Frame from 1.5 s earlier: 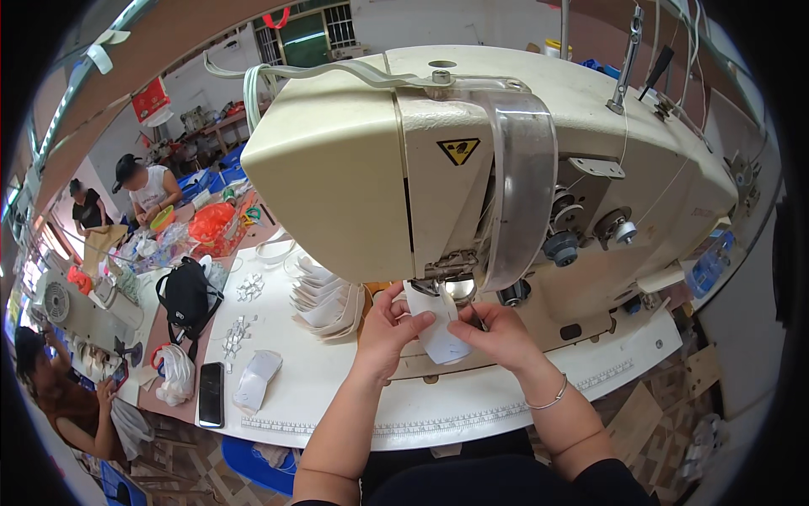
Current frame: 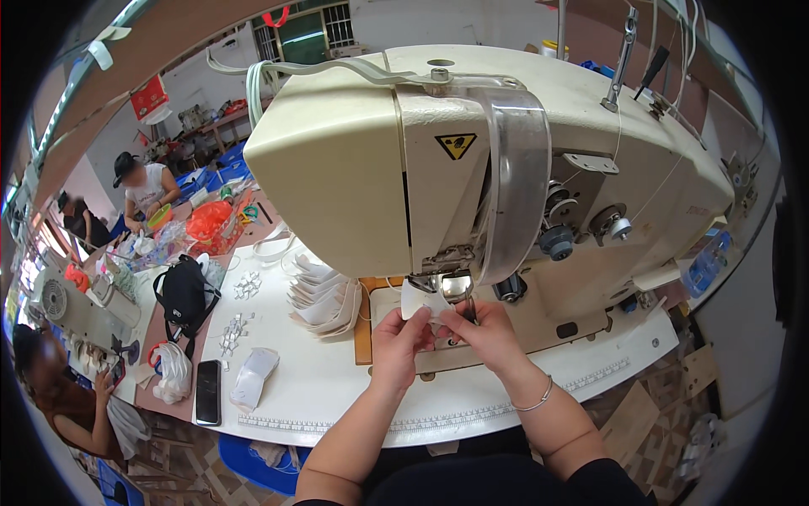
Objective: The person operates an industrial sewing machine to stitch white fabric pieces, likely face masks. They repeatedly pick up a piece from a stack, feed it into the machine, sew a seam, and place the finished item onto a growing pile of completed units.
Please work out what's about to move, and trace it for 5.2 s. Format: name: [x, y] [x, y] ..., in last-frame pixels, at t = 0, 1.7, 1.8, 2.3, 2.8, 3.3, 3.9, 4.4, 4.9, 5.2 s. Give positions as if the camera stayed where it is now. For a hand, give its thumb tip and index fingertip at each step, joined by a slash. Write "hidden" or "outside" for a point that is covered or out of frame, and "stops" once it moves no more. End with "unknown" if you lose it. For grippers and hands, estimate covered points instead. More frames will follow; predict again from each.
white curved fabric piece: [423, 304] [415, 289] [416, 289] [419, 287] [405, 297] [404, 293] [417, 311] [422, 309] [420, 307] [417, 295]
green-handled thread snips: [469, 309] hidden hidden hidden hidden hidden [446, 339] [462, 339] [468, 332] [473, 331]
left hand: [425, 312]/[427, 313] [419, 292]/[419, 294] [415, 287]/[418, 291] [404, 274]/[408, 281] [404, 298]/[404, 302] [405, 291]/[404, 297] [406, 298]/[400, 286] [401, 332]/[422, 323] [409, 326]/[429, 316] [403, 309]/[422, 299]
right hand: [446, 315]/[446, 323] [462, 319]/[448, 296] [465, 321]/[449, 296] [461, 320]/[448, 297] [459, 323]/[446, 297] [459, 322]/[445, 296] [438, 322]/[438, 326] [441, 317]/[439, 321] [448, 311]/[446, 315] [451, 314]/[448, 317]

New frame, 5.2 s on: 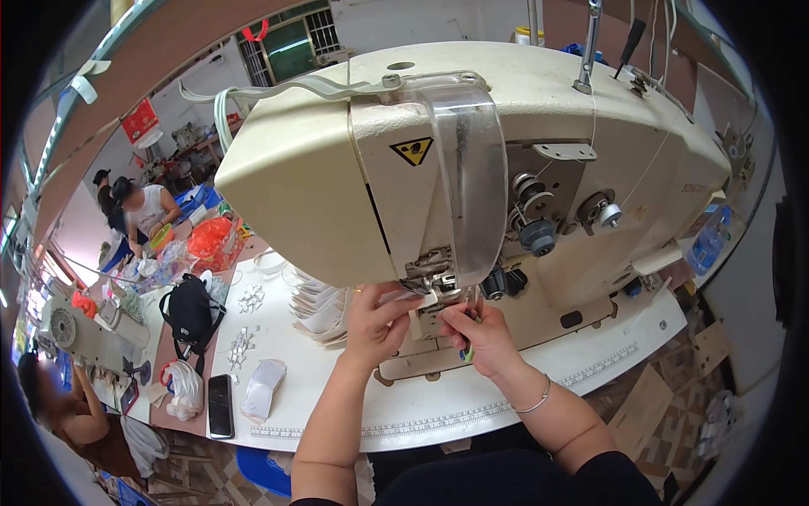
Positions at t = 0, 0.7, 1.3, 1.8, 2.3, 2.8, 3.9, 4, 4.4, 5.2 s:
white curved fabric piece: [411, 299] [391, 289] [264, 381] [259, 395] stops
white curved fabric piece: hidden hidden hidden hidden [346, 375] [352, 368] [380, 360] [378, 360] [380, 361] [427, 324]
green-handled thread snips: [473, 329] [478, 344] [466, 363] [457, 354] [450, 356] [494, 343] hidden hidden hidden [471, 344]
left hand: [401, 312]/[419, 301] [405, 296]/[397, 276] [283, 381]/[253, 369] [352, 348]/[349, 340] [397, 414]/[398, 404] [353, 385]/[350, 363] [391, 384]/[348, 341] [390, 385]/[345, 342] [388, 386]/[346, 342] [417, 306]/[419, 311]
right hand: [449, 313]/[446, 317] [459, 329]/[458, 331] [449, 346]/[449, 351] [439, 361]/[438, 365] [428, 371]/[432, 356] [475, 349]/[480, 329] [399, 381]/[395, 360] [400, 381]/[397, 360] [399, 387]/[396, 366] [451, 317]/[447, 323]

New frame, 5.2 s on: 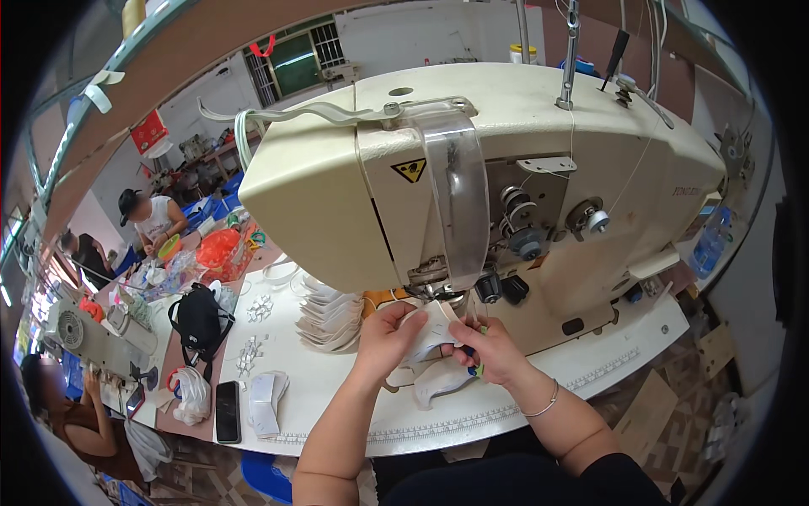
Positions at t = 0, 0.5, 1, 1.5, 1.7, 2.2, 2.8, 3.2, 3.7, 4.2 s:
white curved fabric piece: [430, 331] [423, 325] [423, 314] [432, 314] [434, 309] [421, 299] [405, 334] [408, 334] [414, 332] [439, 338]
green-handled thread snips: [473, 350] [466, 348] [476, 346] [469, 349] [463, 346] [462, 347] [475, 347] [475, 348] [468, 353] [507, 317]
left hand: [420, 315]/[423, 319] [419, 302]/[423, 306] [423, 334]/[436, 325] [417, 328]/[432, 319] [413, 318]/[426, 313] [407, 297]/[411, 298] [412, 300]/[412, 291] [408, 295]/[414, 291] [408, 294]/[415, 289] [414, 317]/[416, 309]
right hand: [453, 324]/[449, 331] [446, 320]/[444, 327] [451, 324]/[451, 331] [457, 330]/[453, 319] [458, 328]/[447, 316] [460, 330]/[449, 318] [462, 334]/[456, 323] [463, 339]/[459, 329] [453, 349]/[452, 340] [503, 285]/[490, 285]

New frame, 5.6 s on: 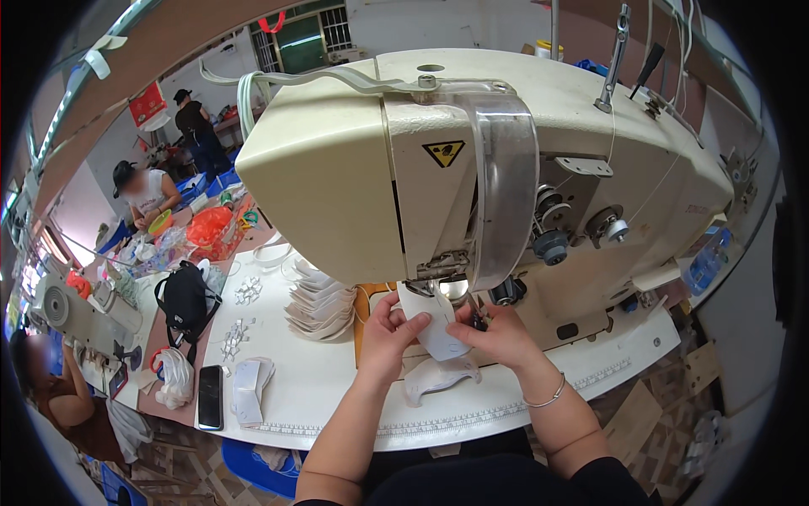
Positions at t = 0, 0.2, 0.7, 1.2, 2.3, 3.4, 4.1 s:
white curved fabric piece: [432, 321] [434, 320] [430, 317] [424, 314] [417, 300] [418, 295] [402, 299]
green-handled thread snips: [479, 316] [478, 313] [477, 318] [477, 316] [513, 300] [457, 332] hidden
left hand: [425, 317]/[412, 294] [422, 311]/[413, 291] [422, 319]/[418, 310] [432, 331]/[432, 327] [418, 300]/[418, 304] [412, 289]/[414, 293] [402, 304]/[402, 304]
right hand: [451, 329]/[459, 326] [449, 328]/[457, 326] [452, 330]/[457, 330] [450, 327]/[454, 329] [489, 296]/[497, 293] [458, 320]/[446, 301] [450, 322]/[445, 302]

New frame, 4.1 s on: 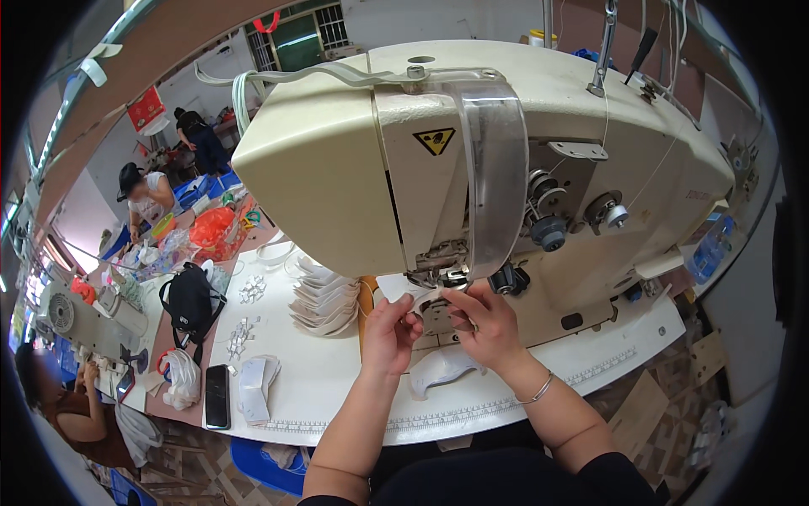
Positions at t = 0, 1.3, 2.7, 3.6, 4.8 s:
white curved fabric piece: [404, 292] [414, 312] [417, 303] [402, 282] [255, 386]
green-handled thread snips: hidden hidden [470, 328] [505, 328] [474, 368]
left hand: [405, 296]/[405, 297] [419, 291]/[416, 287] [415, 318]/[432, 308] [408, 295]/[403, 269] [431, 361]/[433, 341]
right hand: [454, 314]/[447, 294] [732, 182]/[724, 189] [446, 305]/[444, 313] [481, 331]/[483, 326] [463, 363]/[460, 343]

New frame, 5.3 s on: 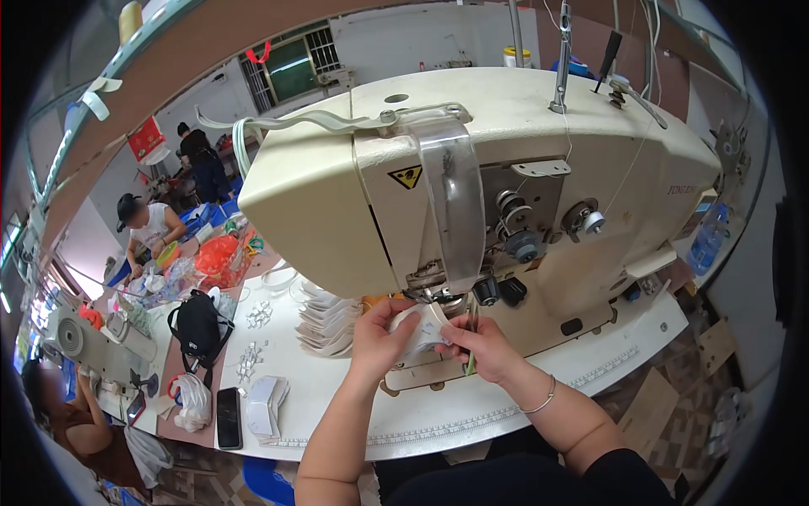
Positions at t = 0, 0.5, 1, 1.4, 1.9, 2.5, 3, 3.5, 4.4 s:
white curved fabric piece: [421, 329] [423, 328] [424, 323] [419, 313] [418, 304] [418, 299] [404, 346] [414, 340] [448, 336]
green-handled thread snips: [471, 339] [470, 341] [477, 339] [483, 345] [467, 346] [475, 359] [512, 317] [460, 327] [493, 316]
left hand: [417, 317]/[414, 311] [419, 310]/[418, 305] [422, 345]/[434, 335] [418, 333]/[431, 325] [407, 312]/[418, 309] [405, 303]/[410, 301] [412, 304]/[414, 297] [412, 306]/[418, 298] [429, 335]/[432, 321]
right hand: [446, 330]/[443, 335] [445, 326]/[440, 333] [451, 332]/[450, 338] [466, 332]/[461, 317] [467, 337]/[448, 319] [472, 345]/[460, 334] [493, 298]/[494, 294] [457, 334]/[453, 320] [467, 329]/[468, 324]

